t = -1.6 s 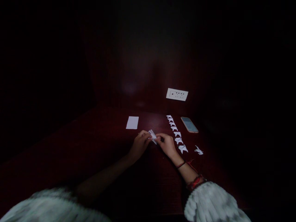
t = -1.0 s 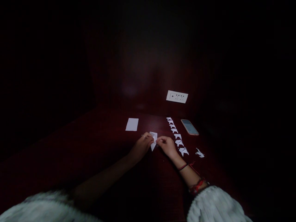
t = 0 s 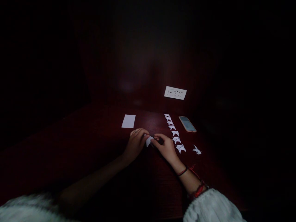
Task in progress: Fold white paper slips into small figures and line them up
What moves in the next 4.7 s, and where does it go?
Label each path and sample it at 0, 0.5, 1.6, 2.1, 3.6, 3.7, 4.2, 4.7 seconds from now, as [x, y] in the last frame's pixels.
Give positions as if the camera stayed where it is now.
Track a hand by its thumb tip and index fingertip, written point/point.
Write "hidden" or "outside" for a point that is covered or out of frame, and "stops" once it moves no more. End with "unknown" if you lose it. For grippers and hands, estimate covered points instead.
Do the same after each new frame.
small folded white paper slip: [149, 141] [149, 142] [148, 134] [147, 137] [150, 142] [150, 143] stops
left hand: [149, 136]/[149, 136] [148, 135]/[149, 132] [146, 137]/[146, 133] [149, 140]/[149, 134] [150, 142]/[151, 141] stops
right hand: [154, 140]/[154, 136] [154, 140]/[153, 135] [157, 138]/[153, 138] [157, 138]/[153, 137] [153, 141]/[151, 138] [153, 141]/[152, 139] [153, 142]/[152, 142] [153, 141]/[152, 142]

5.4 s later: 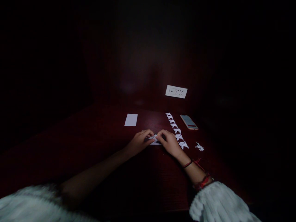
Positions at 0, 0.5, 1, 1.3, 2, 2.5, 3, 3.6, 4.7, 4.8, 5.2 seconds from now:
small folded white paper slip: [155, 141] [156, 140] [156, 144] [156, 144] [153, 144] [154, 144] [152, 146] stops
left hand: [154, 140]/[154, 138] [153, 138]/[153, 139] [154, 141]/[154, 137] [154, 141]/[154, 138] [150, 140]/[152, 139] [152, 145]/[153, 141] [151, 147]/[155, 145] [148, 149]/[155, 146] [140, 157]/[152, 150] [139, 158]/[151, 151] [142, 151]/[151, 151]
right hand: [158, 137]/[158, 138] [159, 136]/[157, 137] [157, 139]/[156, 140] [158, 137]/[157, 140] [158, 141]/[156, 138] [158, 141]/[156, 142] [155, 148]/[152, 145] [157, 148]/[156, 149] [165, 149]/[152, 151] [166, 150]/[152, 152] [163, 151]/[150, 150]

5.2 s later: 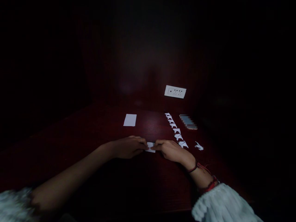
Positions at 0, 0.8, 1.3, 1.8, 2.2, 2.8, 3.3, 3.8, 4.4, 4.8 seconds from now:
right hand: [162, 150]/[150, 150] [161, 149]/[150, 148] [159, 150]/[154, 151] [158, 153]/[152, 149] [156, 149]/[153, 139] [155, 148]/[154, 147] [155, 148]/[152, 149] [155, 151]/[151, 152] [157, 150]/[151, 150] [156, 152]/[151, 152]

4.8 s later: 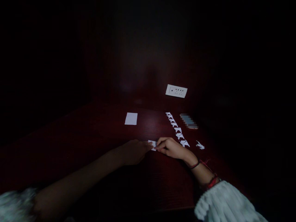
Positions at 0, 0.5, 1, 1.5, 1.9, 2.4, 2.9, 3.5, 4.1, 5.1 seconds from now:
left hand: [144, 153]/[155, 147] [146, 153]/[155, 146] [144, 155]/[155, 147] [145, 153]/[156, 146] [145, 154]/[154, 148] [149, 151]/[154, 149] [147, 151]/[155, 148] [146, 152]/[156, 148] [144, 149]/[157, 149] [151, 151]/[153, 149]
right hand: [159, 150]/[154, 151] [158, 149]/[154, 147] [158, 149]/[155, 150] [160, 149]/[155, 150] [162, 148]/[157, 148] [163, 150]/[160, 151] [160, 148]/[157, 146] [159, 150]/[155, 147] stops

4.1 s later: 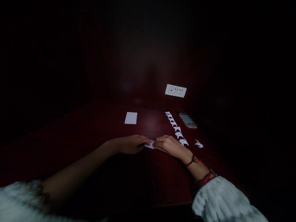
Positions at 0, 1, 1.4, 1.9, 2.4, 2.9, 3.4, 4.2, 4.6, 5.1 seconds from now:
left hand: [143, 147]/[155, 146] [149, 149]/[151, 146] [149, 142]/[153, 144] [147, 145]/[152, 146] [146, 148]/[155, 146] [146, 148]/[155, 144] [146, 147]/[155, 144] [146, 146]/[154, 146] [146, 144]/[155, 144] [148, 149]/[152, 146]
right hand: [156, 148]/[155, 147] [155, 150]/[154, 147] [154, 149]/[151, 146] [156, 146]/[154, 146] [157, 142]/[156, 144] [157, 142]/[157, 140] [158, 146]/[155, 146] [161, 144]/[156, 144] [160, 145]/[153, 142] [155, 145]/[157, 144]

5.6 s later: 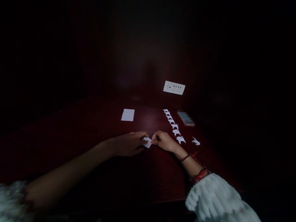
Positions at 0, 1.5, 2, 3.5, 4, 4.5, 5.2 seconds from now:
left hand: [144, 149]/[150, 145] [141, 149]/[150, 144] [141, 148]/[150, 143] [142, 140]/[147, 138] [140, 142]/[149, 141] stops
right hand: [152, 142]/[153, 141] [154, 144]/[150, 144] [156, 146]/[153, 147] [153, 144]/[150, 141] stops

